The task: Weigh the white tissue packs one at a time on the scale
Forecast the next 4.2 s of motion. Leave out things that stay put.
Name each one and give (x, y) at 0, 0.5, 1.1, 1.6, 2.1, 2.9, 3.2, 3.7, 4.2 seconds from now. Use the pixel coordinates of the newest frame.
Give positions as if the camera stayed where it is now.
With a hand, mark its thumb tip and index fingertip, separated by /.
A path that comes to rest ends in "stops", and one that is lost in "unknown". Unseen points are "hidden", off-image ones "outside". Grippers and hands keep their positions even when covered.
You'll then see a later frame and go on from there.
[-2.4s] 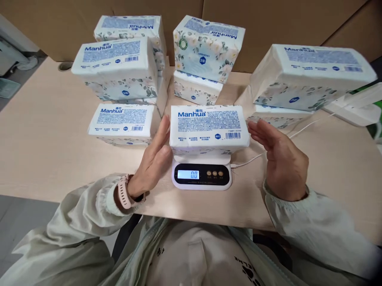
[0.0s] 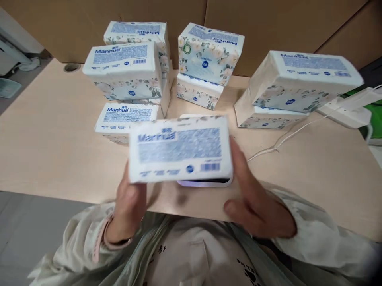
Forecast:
white Manhua tissue pack: (180, 149) (153, 156) (111, 165) (111, 165) (129, 148) (129, 123) stops
white Manhua tissue pack: (127, 121) (127, 121) (50, 96) (215, 135) (212, 142) (215, 121) (212, 122) stops
right hand: (213, 204)/(226, 134) (152, 164)/(157, 128) (111, 155)/(111, 84) (244, 161)/(250, 125) (239, 158)/(253, 126) (235, 149)/(250, 109) (237, 149)/(249, 113) (269, 145)/(269, 116) (268, 145)/(259, 122)

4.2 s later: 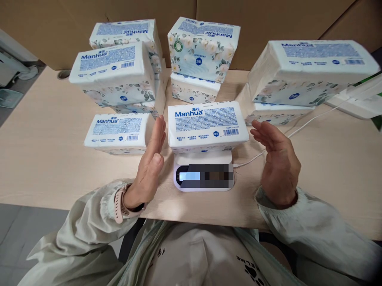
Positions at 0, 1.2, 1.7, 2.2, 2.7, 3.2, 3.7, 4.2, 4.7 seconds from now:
white Manhua tissue pack: (207, 127) (91, 123) (86, 115) stops
white Manhua tissue pack: (113, 73) (113, 73) (141, 76) (226, 87) (207, 131) stops
left hand: (157, 159)/(162, 118) (35, 140)/(70, 126) outside/(37, 10) (130, 169)/(147, 92) (173, 147)/(175, 115) (161, 155)/(163, 121) (151, 144)/(149, 118) (149, 150)/(161, 122) (150, 151)/(162, 123)
right hand: (270, 147)/(259, 123) (124, 148)/(124, 106) unknown

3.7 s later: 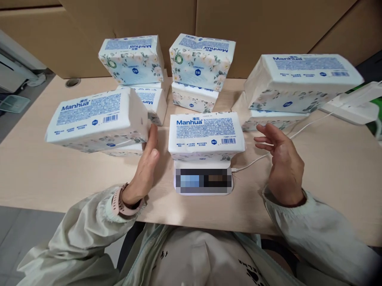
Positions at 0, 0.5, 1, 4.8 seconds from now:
white Manhua tissue pack: (146, 101) (146, 101) (146, 101) (207, 119)
left hand: (153, 149)/(151, 124) (151, 154)/(163, 128) (152, 156)/(164, 129) (122, 188)/(155, 134)
right hand: (278, 145)/(267, 124) (273, 144)/(264, 123) (270, 147)/(258, 128) (268, 137)/(240, 106)

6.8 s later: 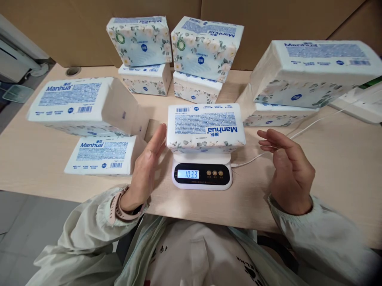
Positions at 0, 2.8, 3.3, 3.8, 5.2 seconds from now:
white Manhua tissue pack: (205, 128) (79, 109) (76, 110) stops
white Manhua tissue pack: (206, 48) (206, 48) (206, 48) (205, 77) (206, 126)
left hand: (150, 149)/(165, 124) (52, 128)/(37, 99) unknown
right hand: (273, 151)/(272, 131) (122, 137)/(130, 82) unknown

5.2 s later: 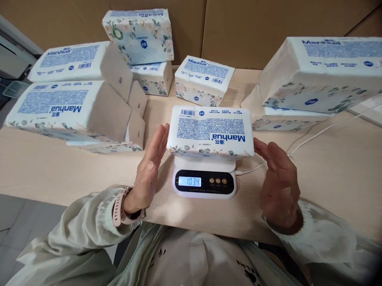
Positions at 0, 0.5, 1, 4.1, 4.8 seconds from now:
white Manhua tissue pack: (204, 81) (204, 81) (204, 81) (205, 77) (212, 139)
left hand: (150, 161)/(164, 126) (150, 161)/(165, 127) (146, 162)/(163, 127) (167, 71)/(180, 56) (144, 180)/(151, 148)

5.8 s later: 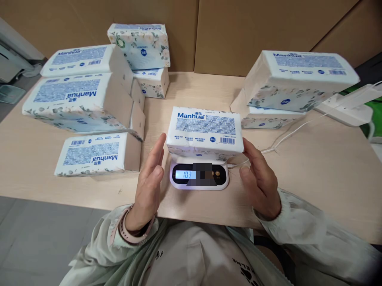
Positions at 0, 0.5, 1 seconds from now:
white Manhua tissue pack: (205, 133) (204, 134) (201, 97)
left hand: (162, 164)/(165, 134) (182, 144)/(172, 118) (188, 89)/(190, 86)
right hand: (236, 169)/(243, 137) (220, 157)/(241, 117) (213, 105)/(215, 84)

